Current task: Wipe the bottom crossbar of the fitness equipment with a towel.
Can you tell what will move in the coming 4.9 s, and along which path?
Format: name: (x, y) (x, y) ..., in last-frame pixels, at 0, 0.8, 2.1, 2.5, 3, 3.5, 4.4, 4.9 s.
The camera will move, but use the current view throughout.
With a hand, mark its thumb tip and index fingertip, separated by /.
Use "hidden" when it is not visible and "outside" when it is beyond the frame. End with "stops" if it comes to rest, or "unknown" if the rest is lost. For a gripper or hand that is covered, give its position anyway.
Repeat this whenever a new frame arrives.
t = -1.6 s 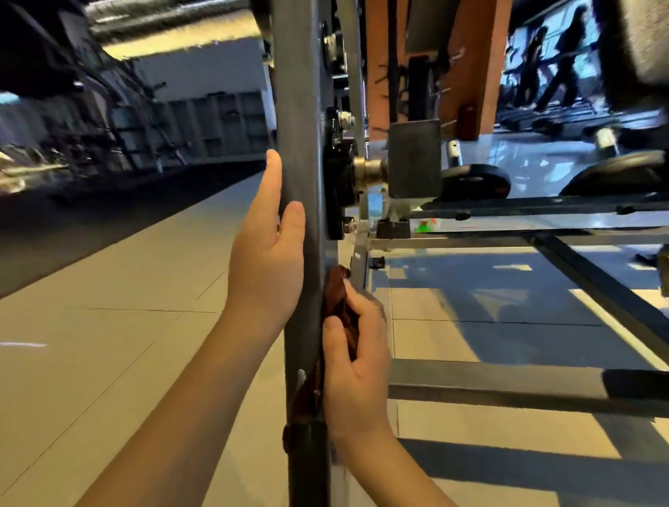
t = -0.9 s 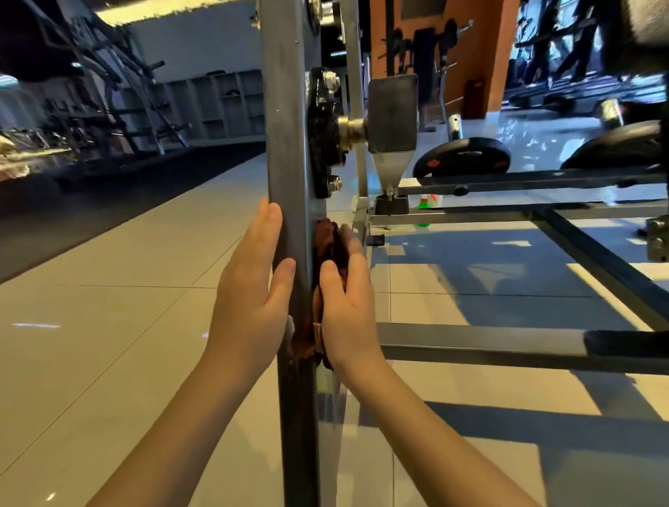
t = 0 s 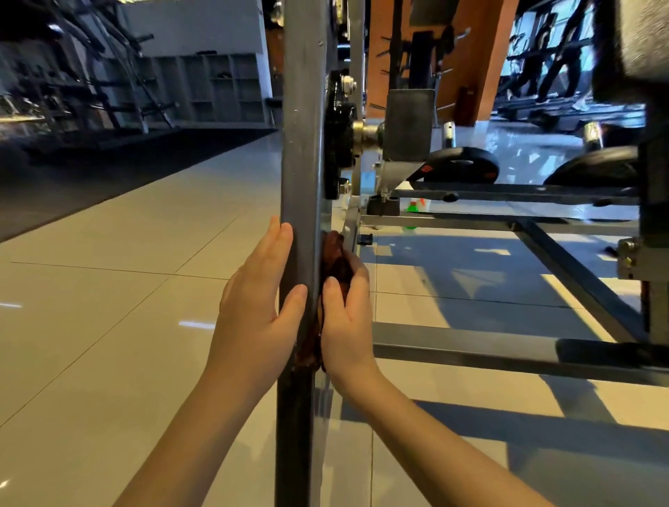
dark reddish-brown towel: (330, 274) (327, 311) (320, 382) (322, 393) (327, 391) (321, 439) (324, 424) (318, 440)
left hand: (309, 281)/(297, 220) (303, 297)/(290, 238) (306, 362)/(290, 304) (307, 385)/(288, 314) (307, 396)/(286, 325) (308, 403)/(285, 328) (308, 407)/(285, 338) (292, 432)/(283, 368)
right hand: (325, 273)/(334, 242) (329, 305)/(322, 274) (322, 389)/(330, 346) (319, 404)/(330, 358) (327, 391)/(332, 352) (315, 448)/(329, 400) (321, 426)/(329, 384) (314, 448)/(327, 394)

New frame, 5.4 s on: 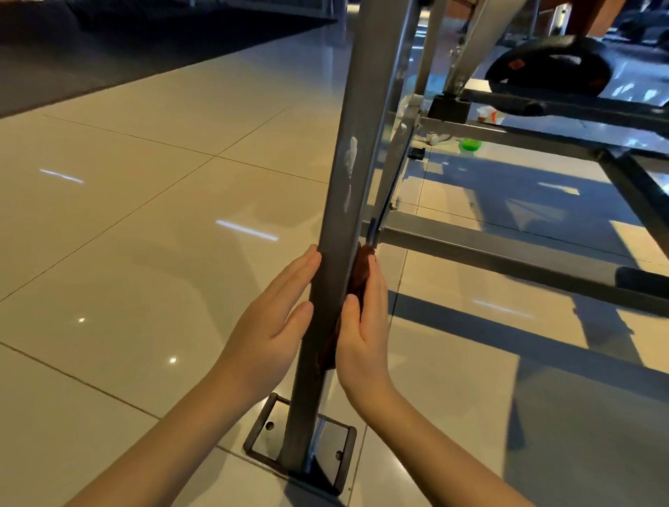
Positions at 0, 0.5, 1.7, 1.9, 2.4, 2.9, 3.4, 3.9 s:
dark reddish-brown towel: (354, 287) (331, 280) (306, 298) (315, 223) (313, 227) (332, 134) (321, 170) (336, 144)
left hand: (313, 300)/(321, 248) (297, 325)/(313, 295) (304, 360)/(309, 337) (325, 339)/(316, 292) (338, 335)/(319, 277) (347, 309)/(335, 256) (345, 309)/(332, 262) (350, 287)/(337, 238)
right hand: (349, 292)/(368, 249) (328, 301)/(339, 251) (339, 313)/(295, 284) (337, 249)/(318, 202) (348, 242)/(311, 199) (352, 167)/(342, 107) (356, 209)/(325, 147) (363, 164)/(345, 100)

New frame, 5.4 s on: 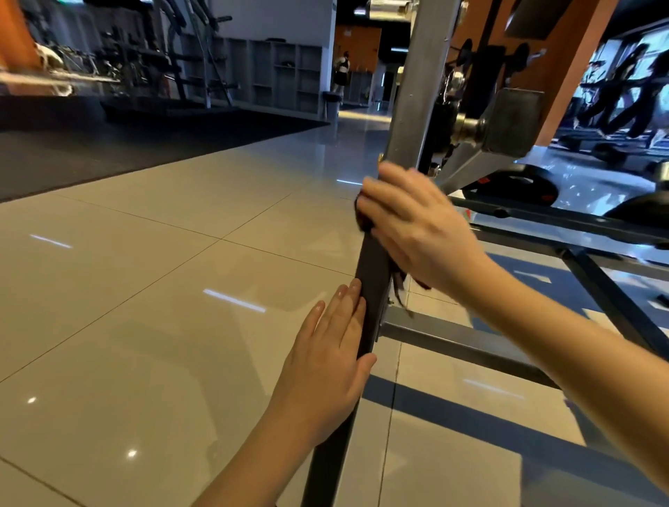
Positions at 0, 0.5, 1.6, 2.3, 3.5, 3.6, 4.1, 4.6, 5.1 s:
dark reddish-brown towel: (370, 220) (384, 157) (398, 111) (411, 104) (435, 9) outside outside outside outside
left hand: (371, 348)/(358, 298) (379, 316)/(365, 273) (391, 269)/(376, 221) (399, 221)/(389, 177) (409, 155)/(398, 128) (412, 149)/(400, 123) (425, 118)/(413, 87) (435, 89)/(425, 39) (448, 58)/(436, 17)
right hand: (380, 222)/(369, 192) (390, 165)/(393, 125) (403, 125)/(407, 74) (416, 99)/(413, 52) outside outside (438, 1)/outside outside outside

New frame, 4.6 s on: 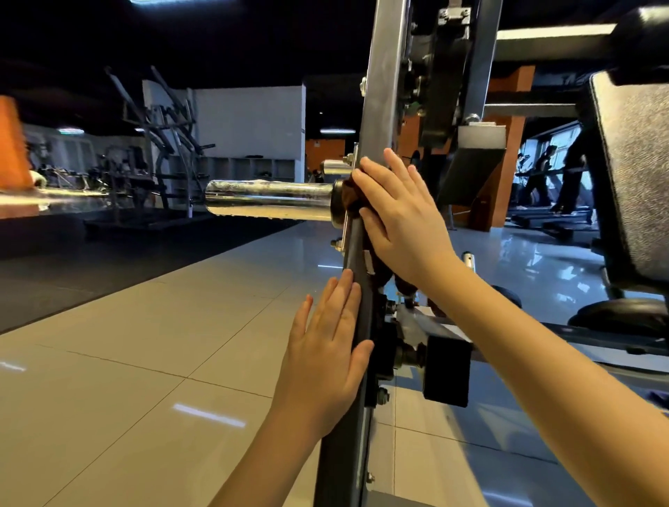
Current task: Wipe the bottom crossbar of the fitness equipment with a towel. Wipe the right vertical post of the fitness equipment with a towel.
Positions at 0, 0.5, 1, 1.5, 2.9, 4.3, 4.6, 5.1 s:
dark reddish-brown towel: (358, 204) (368, 171) (366, 169) (364, 161) (370, 92) (372, 85) (354, 140) (319, 196)
left hand: (369, 330)/(354, 280) (375, 306)/(362, 259) (374, 308)/(362, 259) (381, 287)/(361, 255) (391, 191)/(369, 167) (372, 171)/(368, 157) (313, 201)/(325, 173) (257, 235)/(267, 206)
right hand: (364, 206)/(358, 172) (370, 176)/(369, 145) (372, 172)/(370, 141) (370, 165)/(364, 138) (381, 97)/(369, 73) (380, 94)/(373, 61) (355, 159)/(353, 127) (284, 219)/(306, 203)

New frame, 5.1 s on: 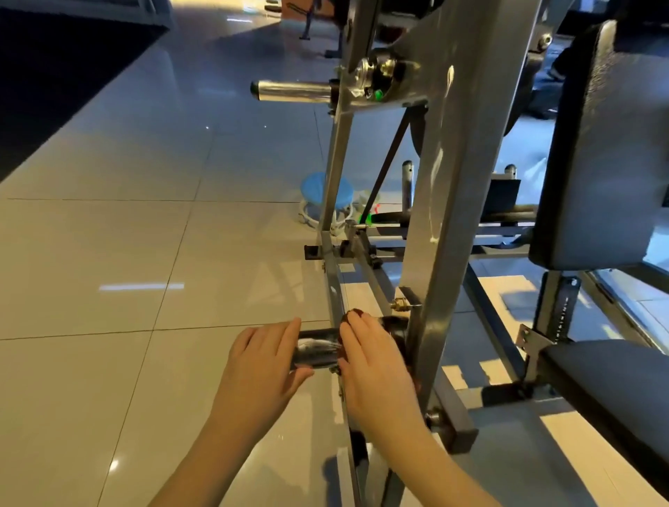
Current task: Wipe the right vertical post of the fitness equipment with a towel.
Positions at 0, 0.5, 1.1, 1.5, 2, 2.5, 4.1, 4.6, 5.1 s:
dark reddish-brown towel: (353, 319) (337, 362) (304, 373) (314, 368) (301, 364) (303, 371) (270, 354) (270, 361) (271, 369)
left hand: (306, 381)/(293, 329) (306, 384)/(295, 330) (280, 364)/(274, 306) (278, 374)/(264, 335) (275, 370)/(238, 361) (277, 366)/(243, 360) (262, 321)/(279, 339) unknown
right hand: (336, 372)/(342, 331) (340, 323)/(344, 301) (305, 343)/(306, 334) (329, 323)/(328, 318) (321, 323)/(325, 321) (315, 333)/(315, 324) (294, 332)/(317, 322) unknown

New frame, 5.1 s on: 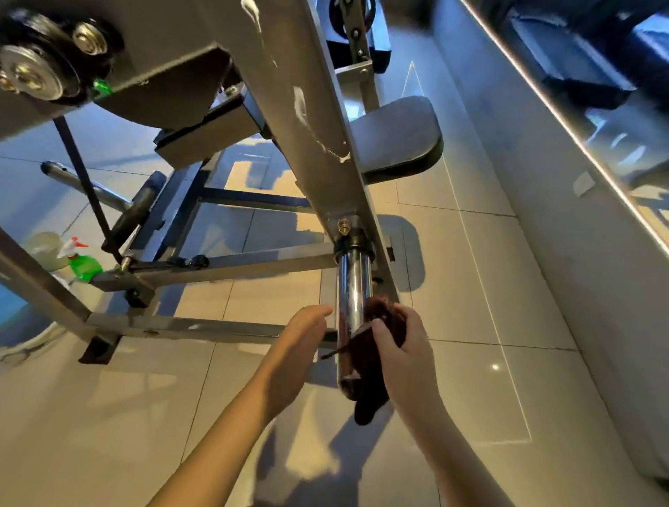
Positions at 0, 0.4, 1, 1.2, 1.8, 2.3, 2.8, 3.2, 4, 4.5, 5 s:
dark reddish-brown towel: (372, 358) (358, 322) (358, 297) (358, 337) (356, 315) (360, 342) (355, 324) (356, 277) (357, 303) (357, 326) (354, 260)
left hand: (327, 325)/(342, 320) (342, 276)/(352, 276) (346, 286)/(356, 261) (346, 281)/(355, 262) (340, 280)/(355, 260) (340, 280)/(353, 263) (339, 274)/(355, 253) (319, 273)/(337, 246) (310, 270)/(329, 241) (318, 260)/(342, 230) (310, 250)/(337, 227)
right hand: (370, 325)/(378, 305) (346, 316)/(371, 289) (347, 284)/(372, 273) (358, 317)/(379, 301) (361, 293)/(373, 287) (348, 327)/(377, 309) (338, 314)/(383, 296) (339, 273)/(378, 263) (338, 294)/(378, 289) (336, 315)/(379, 308) (344, 255)/(379, 260)

